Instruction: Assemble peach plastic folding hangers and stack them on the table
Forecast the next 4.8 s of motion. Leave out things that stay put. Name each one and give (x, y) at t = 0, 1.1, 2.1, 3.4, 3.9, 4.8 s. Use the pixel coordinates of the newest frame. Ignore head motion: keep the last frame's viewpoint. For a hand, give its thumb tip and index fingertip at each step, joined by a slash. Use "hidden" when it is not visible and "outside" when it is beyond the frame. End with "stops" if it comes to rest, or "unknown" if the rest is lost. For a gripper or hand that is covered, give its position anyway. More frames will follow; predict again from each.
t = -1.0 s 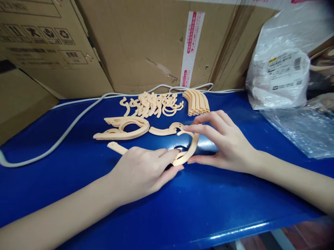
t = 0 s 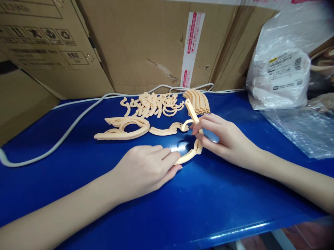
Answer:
peach folding hanger body with hook: (195, 139) (201, 134) (198, 137) (207, 126) (207, 131) (206, 133)
small curved peach hanger extension: (167, 129) (167, 129) (171, 132) (171, 139) (169, 148) (173, 152)
left hand: (180, 164)/(177, 158) (175, 154)/(175, 133) (165, 141)/(167, 136) (159, 141)/(170, 138) (168, 149)/(163, 154) (172, 154)/(169, 161)
right hand: (198, 137)/(195, 138) (209, 129)/(201, 131) (189, 153)/(187, 142) (192, 148)/(190, 145) (192, 153)/(187, 147) (191, 157)/(187, 150)

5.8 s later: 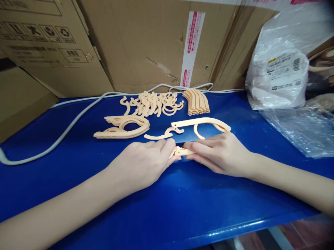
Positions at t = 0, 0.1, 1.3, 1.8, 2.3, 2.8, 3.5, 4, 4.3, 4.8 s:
peach folding hanger body with hook: (205, 132) (204, 133) (200, 138) (200, 138) (199, 138) (197, 137) (198, 136) (195, 134) (192, 133) (193, 136)
left hand: (178, 152)/(165, 158) (178, 153)/(164, 159) (175, 156)/(164, 159) (175, 158)/(163, 163) (176, 156)/(163, 164) (177, 160)/(164, 165) (175, 160)/(180, 153) (174, 155)/(176, 153) (170, 151)/(169, 149) (167, 156)/(168, 157)
right hand: (190, 156)/(185, 150) (190, 157)/(185, 151) (189, 159)/(188, 158) (188, 161)/(189, 161) (188, 160)/(187, 158) (188, 161)/(184, 158) (189, 159)/(186, 157) (190, 156)/(188, 150) (202, 128)/(198, 130) (197, 130)/(192, 132)

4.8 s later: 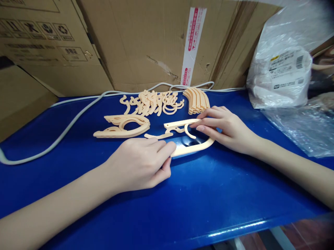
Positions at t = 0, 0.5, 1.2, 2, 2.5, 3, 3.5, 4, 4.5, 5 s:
peach folding hanger body with hook: (194, 135) (197, 139) (200, 141) (201, 141) (204, 142) (201, 141) (197, 138) (193, 143) (192, 150) (193, 155)
small curved peach hanger extension: hidden (156, 132) (185, 146) (188, 152) (195, 158) hidden hidden hidden hidden hidden
left hand: (168, 155)/(168, 156) (169, 161)/(177, 162) (174, 163)/(181, 162) (174, 163)/(187, 162) (181, 173)/(194, 169) (179, 174)/(192, 166) (176, 159)/(185, 156) (172, 154)/(183, 150) (177, 164)/(188, 158) (169, 165)/(191, 163)
right hand: (199, 129)/(193, 131) (198, 129)/(192, 131) (198, 129)/(191, 128) (197, 129)/(192, 126) (197, 126)/(192, 126) (196, 129)/(191, 127) (196, 133)/(188, 130) (197, 140)/(186, 141) (192, 142)/(184, 135) (180, 131)/(179, 130)

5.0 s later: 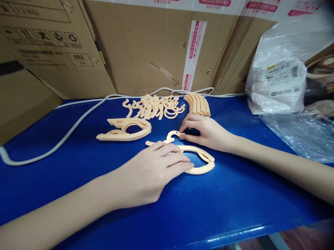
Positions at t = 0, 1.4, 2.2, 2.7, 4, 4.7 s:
peach folding hanger body with hook: (193, 159) (166, 148) (168, 143) stops
small curved peach hanger extension: (168, 139) (197, 143) (203, 128) (199, 131) (199, 141) (201, 145)
left hand: (170, 168)/(192, 167) (171, 139)/(168, 140) (187, 157)/(184, 153) (182, 151)/(180, 153) (181, 150)/(182, 152) (182, 152)/(182, 151)
right hand: (181, 136)/(180, 135) (196, 148)/(193, 150) (203, 133)/(199, 133) (201, 135)/(194, 136) (199, 145)/(193, 144) (198, 147)/(191, 140)

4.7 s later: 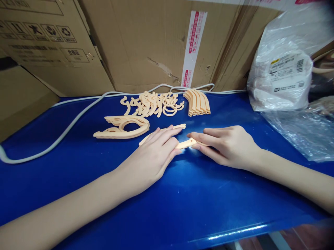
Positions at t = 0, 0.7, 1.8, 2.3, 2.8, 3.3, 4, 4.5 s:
peach folding hanger body with hook: (166, 140) (164, 140) (164, 141) (164, 142) (164, 143) (165, 144) (168, 146) (167, 150)
small curved peach hanger extension: (199, 143) (200, 141) (200, 142) (199, 145) (202, 147) (204, 150) (207, 153) (213, 163)
left hand: (180, 150)/(180, 149) (179, 149)/(179, 151) (178, 150)/(179, 150) (177, 151)/(178, 151) (178, 153)/(178, 152) (178, 155)/(180, 152) (180, 153)/(180, 152) (172, 145)/(177, 134)
right hand: (196, 145)/(189, 138) (193, 144)/(185, 141) (191, 146)/(198, 153) (194, 147)/(191, 141) (193, 149)/(191, 142) (193, 152)/(191, 146) (195, 159)/(196, 151) (198, 184)/(202, 159)

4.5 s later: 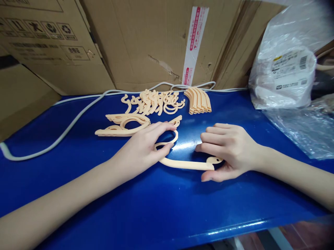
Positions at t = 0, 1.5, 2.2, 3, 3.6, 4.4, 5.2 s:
peach folding hanger body with hook: (168, 147) (168, 147) (168, 148) (168, 144) (172, 145) (184, 145) (185, 148)
small curved peach hanger extension: (214, 160) (190, 156) hidden hidden hidden hidden hidden
left hand: (173, 142)/(178, 131) (172, 141)/(176, 132) (172, 141)/(175, 132) (173, 144)/(177, 135) (163, 139)/(178, 135) (166, 140)/(177, 131) (182, 167)/(179, 131)
right hand: (199, 180)/(203, 156) (196, 177)/(190, 156) (194, 179)/(185, 162) (193, 153)/(183, 149) (195, 144)/(184, 142) (192, 165)/(183, 127) (192, 167)/(179, 129)

